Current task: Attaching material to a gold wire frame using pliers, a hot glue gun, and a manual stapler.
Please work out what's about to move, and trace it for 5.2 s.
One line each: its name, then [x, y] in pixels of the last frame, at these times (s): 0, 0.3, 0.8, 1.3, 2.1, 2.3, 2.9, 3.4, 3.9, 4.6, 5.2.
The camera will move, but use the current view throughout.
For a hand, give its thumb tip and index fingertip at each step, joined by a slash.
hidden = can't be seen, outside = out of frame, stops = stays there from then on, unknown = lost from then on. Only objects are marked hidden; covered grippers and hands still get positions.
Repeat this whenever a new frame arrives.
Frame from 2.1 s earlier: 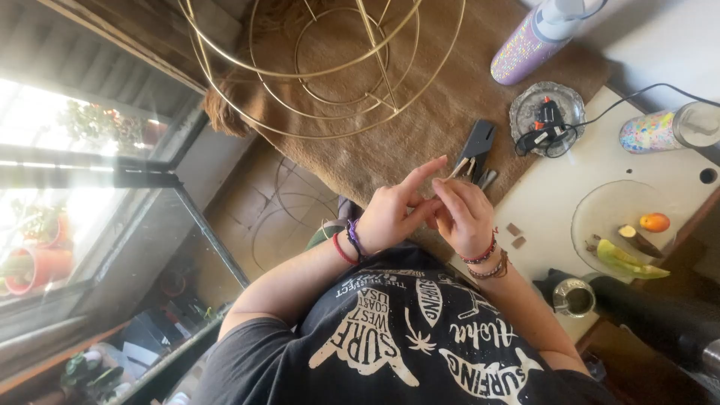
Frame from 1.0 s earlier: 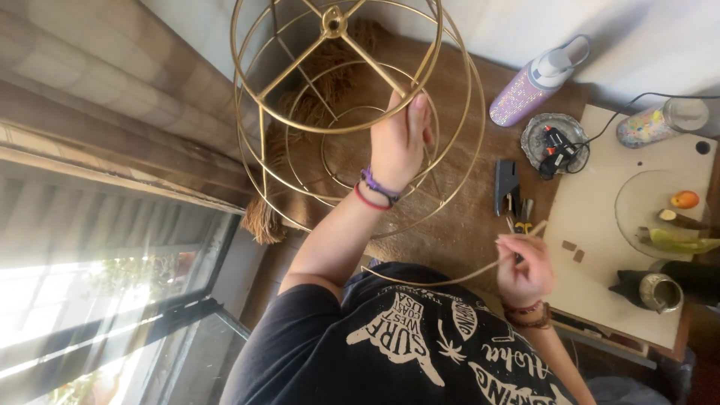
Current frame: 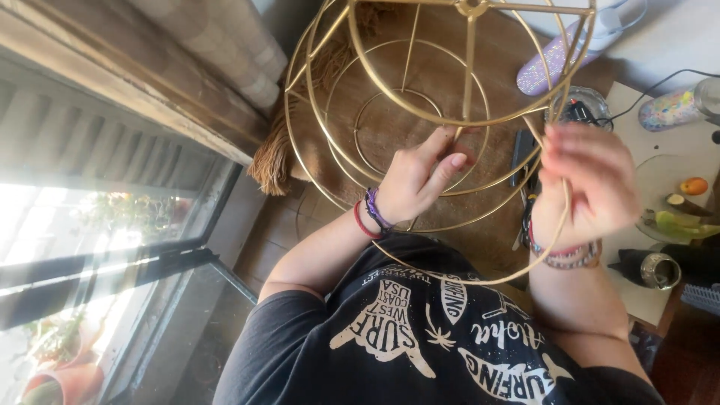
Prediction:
gold wire lampshade frame: [428, 96] [425, 96] [428, 91] [430, 91] [429, 80] [432, 85] [438, 99] [440, 89] [439, 83] stops
thin tan reed strip: [520, 273] [518, 235] [516, 224] [497, 250] [464, 254] [468, 253] [437, 202] [441, 213] [423, 205] [417, 186] [413, 177]
yellow and black pliers: [543, 194] [543, 194] [543, 194] [543, 194] [543, 194] [543, 194] [543, 194] [530, 191] [582, 192] [497, 161] [499, 160]
left hand: [460, 159]/[468, 134] [406, 129]/[442, 127] [431, 137]/[442, 119] [434, 125]/[442, 129] [445, 119]/[447, 134] [456, 140]/[445, 133] [453, 129]/[442, 132] [457, 125]/[450, 124] [450, 130]/[444, 127] [437, 138]/[436, 134] [407, 128]/[436, 137]
right hand: [546, 167]/[550, 153] [483, 82]/[477, 86] [460, 94]/[457, 98] [444, 101]/[443, 102] [415, 169]/[416, 165] [420, 162]/[421, 163] [508, 207]/[501, 197] [514, 209]/[550, 195] [558, 208]/[565, 197] [517, 190]/[512, 150] [526, 174]/[515, 154]

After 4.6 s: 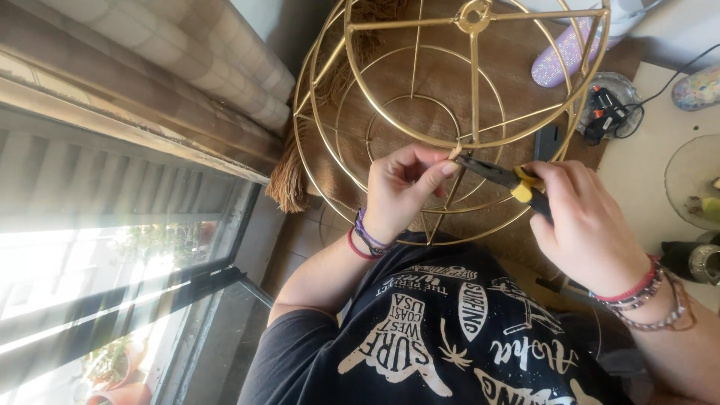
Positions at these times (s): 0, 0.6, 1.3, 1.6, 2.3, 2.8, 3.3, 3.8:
thin tan reed strip: [434, 219] [429, 213] [446, 185] [425, 216] [451, 165] [453, 160] [452, 163] [432, 217]
yellow and black pliers: [518, 182] [517, 177] [506, 171] [505, 171] [503, 169] [498, 169] stops
left hand: [451, 170]/[449, 165] [419, 165]/[450, 168] [445, 167]/[456, 193] [429, 164]/[469, 186] [450, 173]/[462, 188] [447, 174]/[464, 184] [444, 182]/[467, 187] [443, 180]/[472, 188]
right hand: [541, 210]/[532, 170] [550, 192]/[537, 170] [534, 192]/[517, 171] [540, 189]/[520, 168] [549, 180]/[532, 156] [540, 184]/[521, 155] [538, 194]/[513, 152] [540, 186]/[523, 158]

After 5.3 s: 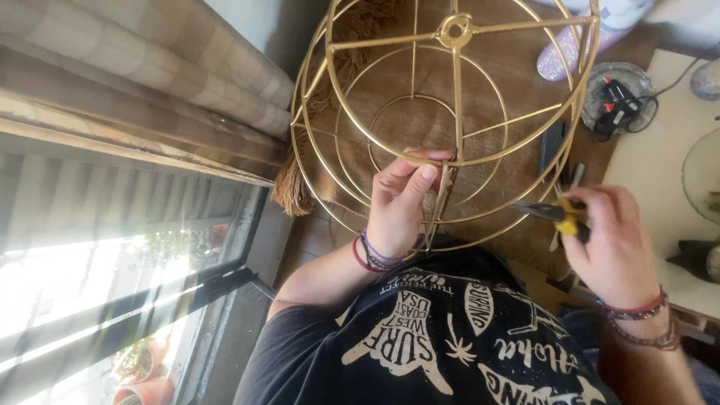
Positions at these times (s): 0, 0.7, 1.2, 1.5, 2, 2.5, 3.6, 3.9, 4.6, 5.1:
gold wire lampshade frame: [439, 110] [464, 94] [452, 94] [462, 103] [467, 107] [463, 114] [466, 119] [473, 127] stops
thin tan reed strip: [435, 219] [579, 210] [595, 188] [595, 189] [583, 207] [555, 228] [554, 242] [551, 276] stops
yellow and black pliers: [562, 215] [529, 218] stops
black hot glue gun: [618, 107] [618, 107] [628, 92] [621, 90] [632, 99] [616, 144] [647, 250] [658, 283] [619, 279] [647, 335]
left hand: [432, 167]/[444, 156] [538, 151]/[549, 136] [514, 147]/[523, 132] [519, 152]/[524, 138] [527, 157]/[534, 143] [524, 172]/[534, 159] [558, 195]/[547, 164] [517, 280]/[484, 265] [646, 317]/[630, 283] [640, 319]/[669, 322]
right hand: [563, 224]/[574, 198] [533, 220]/[551, 217] [594, 118]/[611, 105] [600, 115]/[636, 98] [623, 125]/[649, 107] [609, 175]/[622, 158] [669, 288]/[605, 255] [682, 325]/[605, 290] [634, 276]/[621, 274] [718, 306]/[673, 294]

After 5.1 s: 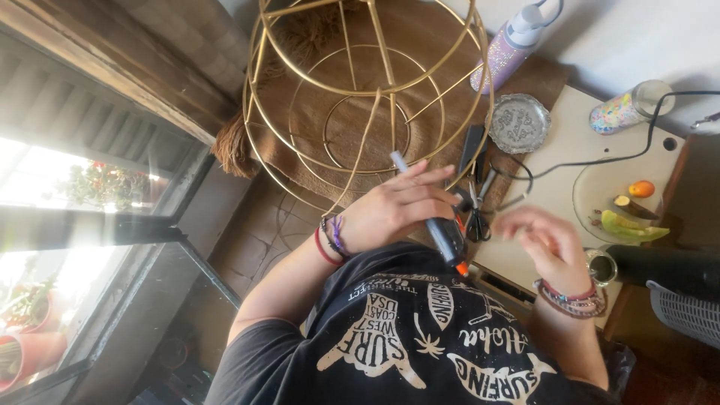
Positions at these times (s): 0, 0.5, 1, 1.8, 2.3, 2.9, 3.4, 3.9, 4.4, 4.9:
thin tan reed strip: [358, 160] [358, 160] [362, 150] [327, 140] stops
black hot glue gun: [443, 231] [499, 179] [493, 165] [451, 158] [434, 154] [437, 151] [437, 155] [435, 157] [440, 166] [442, 169]
left hand: [440, 217]/[454, 212] [348, 138]/[350, 145] [375, 103]/[376, 94] [355, 131]/[370, 93] [357, 123]/[365, 101] stops
right hand: [518, 234]/[494, 228] [479, 211]/[471, 184] [488, 174]/[464, 170] [426, 163]/[450, 150] [416, 156]/[443, 146] [418, 150]/[445, 145] [419, 153]/[445, 147] [417, 157]/[450, 142] [425, 167]/[458, 153] [426, 169]/[458, 156]

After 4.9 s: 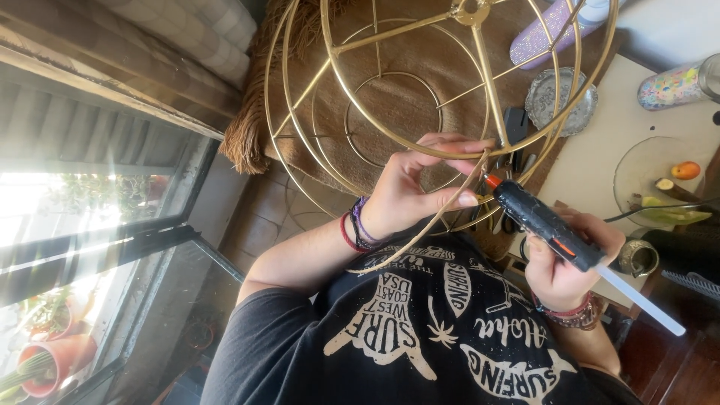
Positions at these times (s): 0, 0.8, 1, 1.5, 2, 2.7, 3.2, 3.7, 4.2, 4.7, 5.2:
gold wire lampshade frame: [432, 96] [460, 88] [475, 87] [489, 90] [485, 114] [454, 120] [445, 119] [446, 117] [444, 121] stops
thin tan reed strip: [436, 218] [453, 222] [462, 220] [474, 214] [489, 190] [476, 222] [468, 225] [462, 222] [472, 222] [469, 226] [466, 223]
black hot glue gun: [542, 223] [613, 213] [616, 173] [541, 124] [551, 138] stops
left hand: [474, 204]/[477, 175] [488, 203]/[493, 158] [494, 192]/[490, 142] [470, 172]/[487, 136] [499, 182]/[495, 144] [495, 195]/[490, 154] [495, 195]/[484, 174] [490, 184]/[476, 174] [481, 186]/[450, 157] [483, 186]/[446, 173] [480, 191]/[441, 186]
right hand: [533, 234]/[577, 221] [608, 230]/[639, 218] [605, 185]/[636, 171] [554, 130]/[573, 106] [502, 218]/[495, 202] [473, 198]/[475, 202] [474, 187]/[479, 201] [468, 187]/[474, 199] [506, 182]/[521, 157] [480, 165]/[485, 158] [480, 160]/[487, 153]

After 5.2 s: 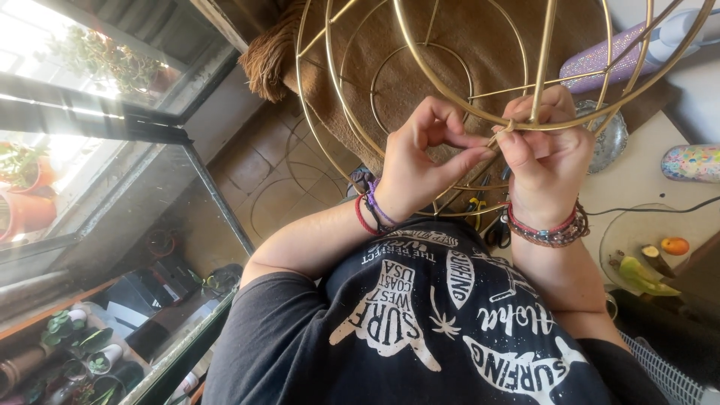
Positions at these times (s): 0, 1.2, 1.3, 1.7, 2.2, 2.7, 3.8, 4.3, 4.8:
gold wire lampshade frame: [478, 70] [484, 70] [485, 70] [485, 69] [486, 68] [489, 70] [519, 79] [532, 77] [516, 68]
thin tan reed strip: [464, 187] [463, 188] [463, 188] [463, 188] [464, 186] [474, 188] [494, 164] [512, 140] [492, 143]
left hand: [491, 157]/[455, 137] [500, 148]/[488, 148] [501, 149]/[491, 147] [501, 149]/[489, 145] [486, 162]/[483, 137] [488, 157]/[500, 133] [500, 162]/[489, 138] [526, 143]/[509, 168] [522, 141]/[501, 165]
right hand: [502, 127]/[512, 124] [506, 127]/[507, 127] [503, 127]/[507, 125] [500, 126]/[505, 124] [500, 129]/[502, 125] [491, 138]/[490, 135] [587, 213]/[586, 215] [554, 205]/[549, 205] [492, 164]/[495, 172]

